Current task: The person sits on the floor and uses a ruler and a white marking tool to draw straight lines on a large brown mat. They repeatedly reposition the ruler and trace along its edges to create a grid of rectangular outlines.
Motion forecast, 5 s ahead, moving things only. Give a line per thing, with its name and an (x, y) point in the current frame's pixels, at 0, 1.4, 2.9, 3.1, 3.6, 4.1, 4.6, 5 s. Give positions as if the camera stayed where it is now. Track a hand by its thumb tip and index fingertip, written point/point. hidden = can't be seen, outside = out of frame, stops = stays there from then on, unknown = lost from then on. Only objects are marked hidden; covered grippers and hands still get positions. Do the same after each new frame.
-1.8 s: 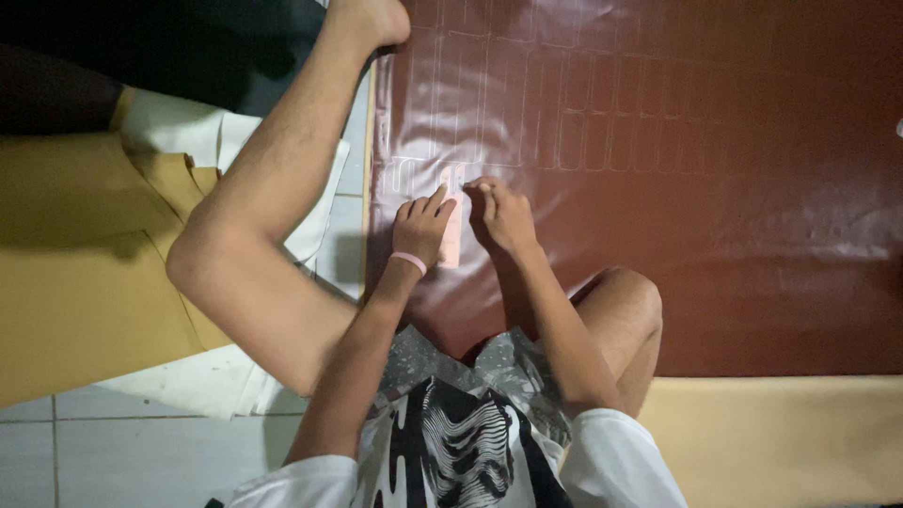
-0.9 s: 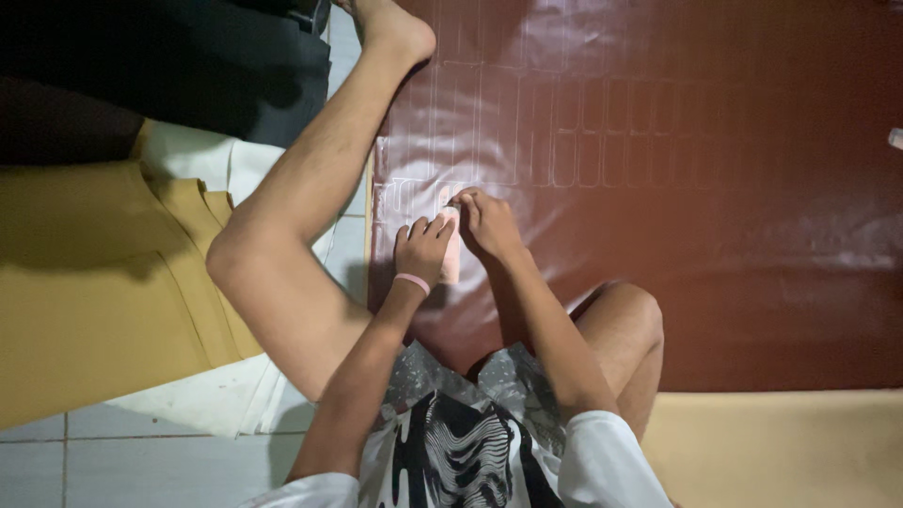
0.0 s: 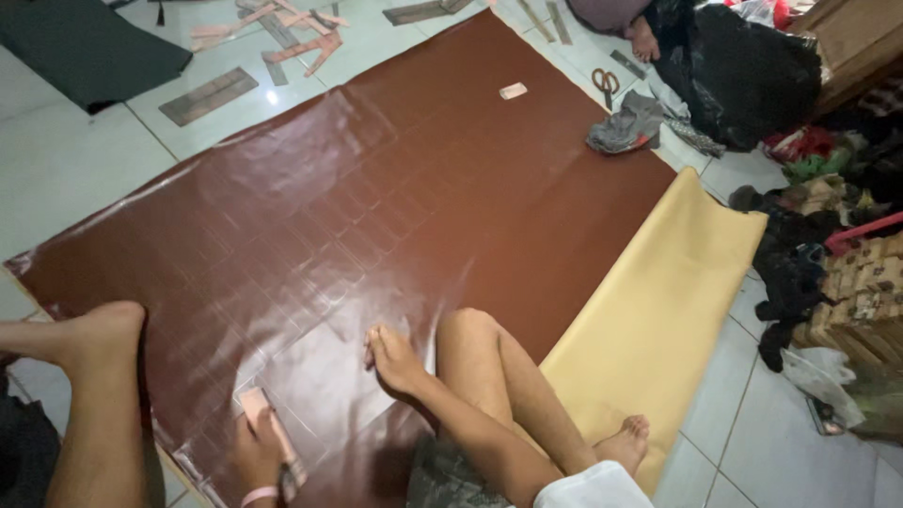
pink slotted ruler template: (274, 435) (269, 401) (284, 389) (286, 365) (278, 383) (290, 383) (291, 388) (285, 389)
thin marking pen: (368, 349) hidden (271, 391) (284, 393) (289, 423) (247, 355) (292, 375) (320, 424)
left hand: (286, 413)/(256, 402) (287, 440)/(251, 402) (317, 427)/(311, 387) (319, 424)/(314, 386) (317, 412)/(314, 375) (317, 387)/(307, 377) (314, 430)/(310, 403) (310, 431)/(306, 407)
right hand: (369, 332)/(365, 343) (305, 427)/(281, 390) (291, 389)/(282, 395) (294, 400)/(292, 402) (296, 414)/(294, 417) (258, 350)/(248, 353) (304, 378)/(294, 376) (350, 431)/(322, 423)

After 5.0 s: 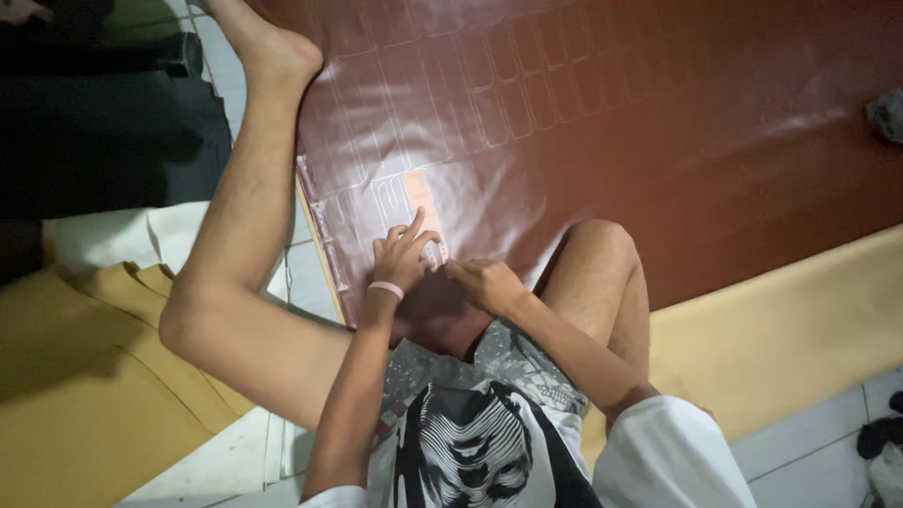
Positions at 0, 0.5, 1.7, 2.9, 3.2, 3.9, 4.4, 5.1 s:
pink slotted ruler template: (426, 217) (427, 217) (426, 216) (430, 217) (430, 215) (427, 216) (431, 215) (443, 206)
thin marking pen: (446, 267) (449, 265) (453, 251) (456, 248) (455, 245) (451, 241) (447, 248) (465, 240)
left hand: (430, 265)/(436, 244) (432, 270)/(436, 245) (432, 268)/(438, 242) (436, 271)/(443, 244) (432, 270)/(439, 243) (434, 271)/(440, 243) (438, 270)/(442, 240) (450, 265)/(459, 230)
right hand: (467, 288)/(448, 267) (462, 270)/(451, 266) (463, 251)/(454, 248) (464, 245)/(457, 243) (468, 242)/(458, 242) (463, 237)/(455, 236) (458, 248)/(450, 247) (473, 237)/(466, 236)

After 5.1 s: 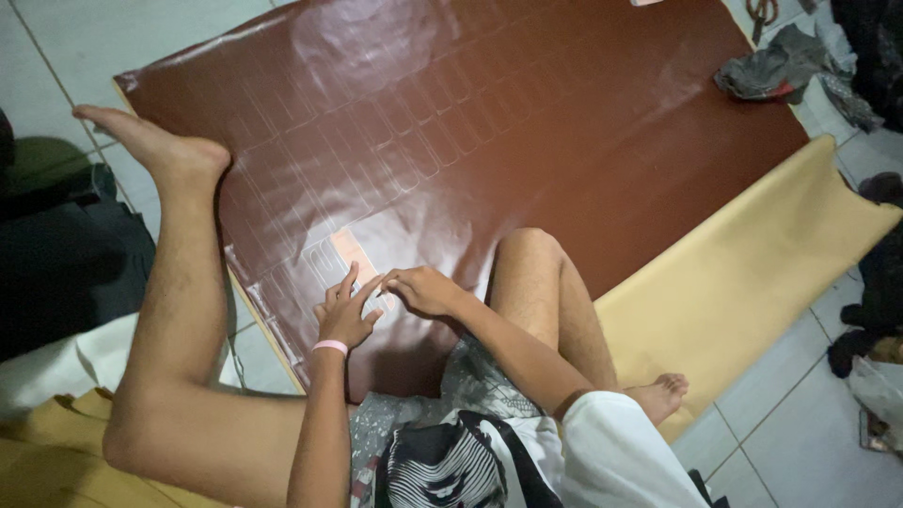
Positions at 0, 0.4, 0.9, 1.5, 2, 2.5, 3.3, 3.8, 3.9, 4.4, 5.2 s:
pink slotted ruler template: (358, 264) (384, 257) (415, 249) (425, 243) (406, 245) (400, 252) (372, 248) (371, 248) (370, 248) (369, 249) (386, 244)
thin marking pen: (384, 289) (449, 217) (445, 239) hidden hidden hidden hidden hidden hidden hidden (380, 277)
left hand: (381, 316)/(381, 281) (374, 276)/(345, 268) (409, 252)/(383, 229) (439, 277)/(427, 247) (422, 278)/(408, 244) (402, 281)/(376, 245) (383, 287)/(354, 246) (383, 290)/(355, 249) (382, 292)/(356, 250) (383, 293)/(354, 249) (410, 278)/(401, 252)
right hand: (389, 284)/(384, 285) (468, 213)/(459, 213) (449, 230)/(449, 227) (440, 275)/(447, 252) (423, 270)/(417, 235) (425, 282)/(406, 232) (401, 285)/(386, 244) (397, 284)/(382, 244) (397, 285)/(381, 245) (397, 285)/(381, 246) (383, 274)/(380, 277)

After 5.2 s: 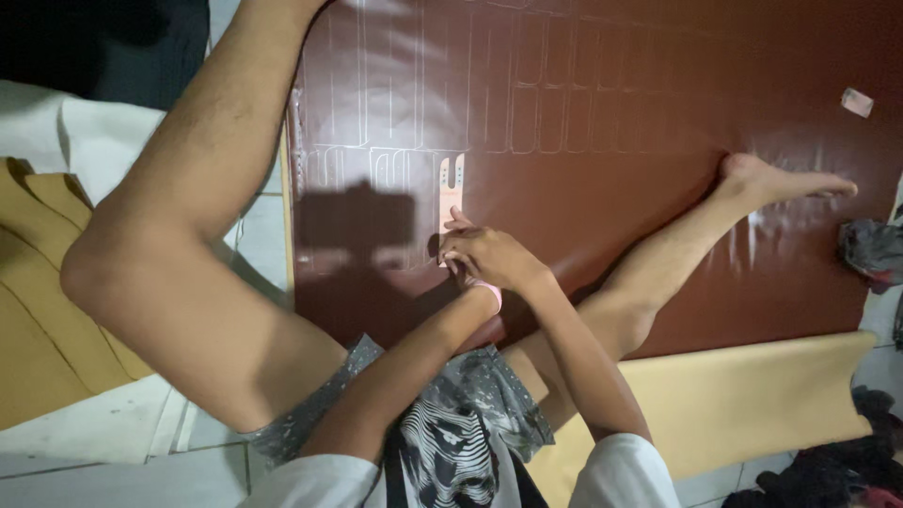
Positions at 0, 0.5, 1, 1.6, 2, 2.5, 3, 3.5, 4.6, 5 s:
thin marking pen: (443, 258) (454, 164) (465, 160) (476, 166) (482, 159) (476, 283) (490, 228) (483, 178) (458, 175) (461, 174)
left hand: (455, 259)/(461, 227) (475, 216)/(448, 193) (454, 219)/(452, 215) (453, 255)/(453, 206) (451, 260)/(464, 185) (451, 256)/(463, 186) (445, 255)/(461, 195) (449, 257)/(463, 204) (447, 252)/(462, 202) (438, 247)/(470, 219)
right hand: (448, 257)/(443, 257) (473, 163)/(462, 161) (482, 164)/(472, 160) (491, 177)/(480, 169) (500, 161)/(490, 156) (482, 289)/(476, 280) (510, 236)/(500, 228) (496, 181)/(485, 175) (481, 174)/(469, 171) (487, 177)/(475, 172)

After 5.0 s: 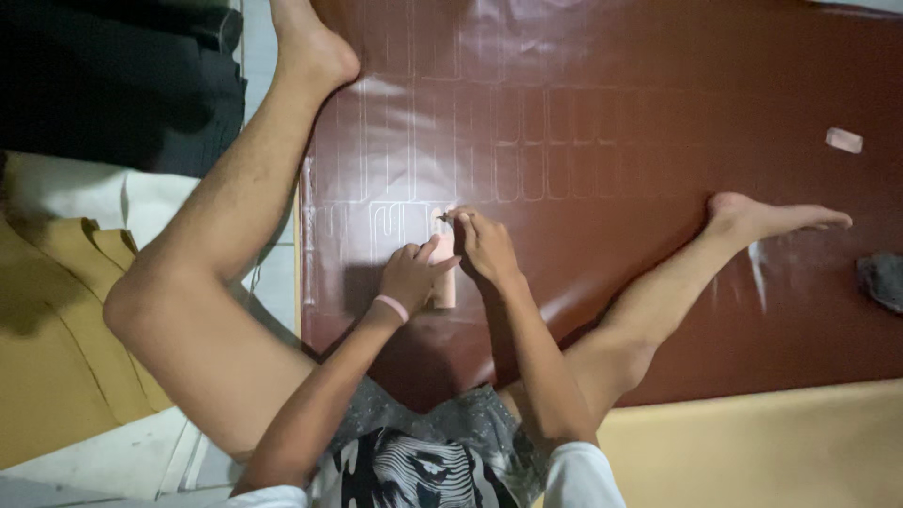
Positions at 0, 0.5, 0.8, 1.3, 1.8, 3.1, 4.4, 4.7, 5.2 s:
pink slotted ruler template: (443, 257) (465, 252) (468, 254) (466, 252) (464, 252) (472, 249) stops
thin marking pen: (444, 216) (501, 259) hidden hidden hidden (466, 258) (487, 302) stops
left hand: (430, 284)/(459, 257) (466, 255)/(441, 222) (455, 294)/(448, 239) (457, 291)/(455, 235) (456, 292)/(454, 237) (471, 293)/(481, 271) stops
right hand: (468, 217)/(458, 214) (495, 273)/(501, 256) (479, 302)/(482, 257) (472, 300)/(478, 257) (471, 300)/(476, 257) (473, 262)/(468, 260) (488, 323)/(485, 308) (504, 313)/(496, 303) (497, 308)/(490, 300)

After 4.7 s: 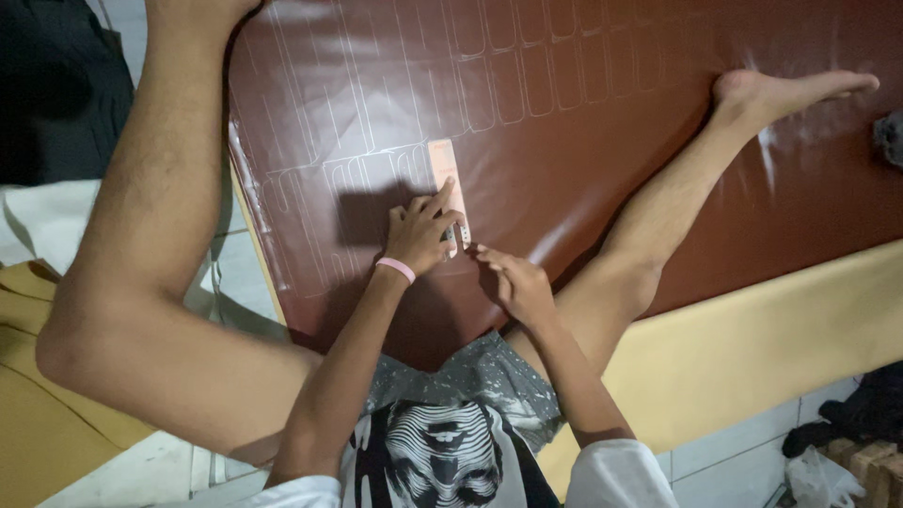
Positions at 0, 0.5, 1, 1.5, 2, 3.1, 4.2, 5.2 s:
pink slotted ruler template: (450, 196) (449, 194) (448, 194) (447, 193) (447, 193) (600, 272) (489, 227) (467, 210)
thin marking pen: (473, 251) (469, 252) (469, 252) (479, 235) (483, 221) (434, 218) hidden hidden
left hand: (452, 251)/(458, 223) (450, 251)/(458, 221) (448, 253)/(458, 221) (450, 256)/(456, 221) (447, 257)/(457, 218) (455, 225)/(428, 226) (488, 248)/(483, 213) (447, 247)/(438, 190)
right hand: (493, 267)/(483, 258) (484, 262)/(475, 254) (487, 261)/(479, 256) (497, 245)/(486, 238) (498, 233)/(489, 227) (661, 280)/(645, 266) (886, 106)/outside (481, 254)/(483, 205)

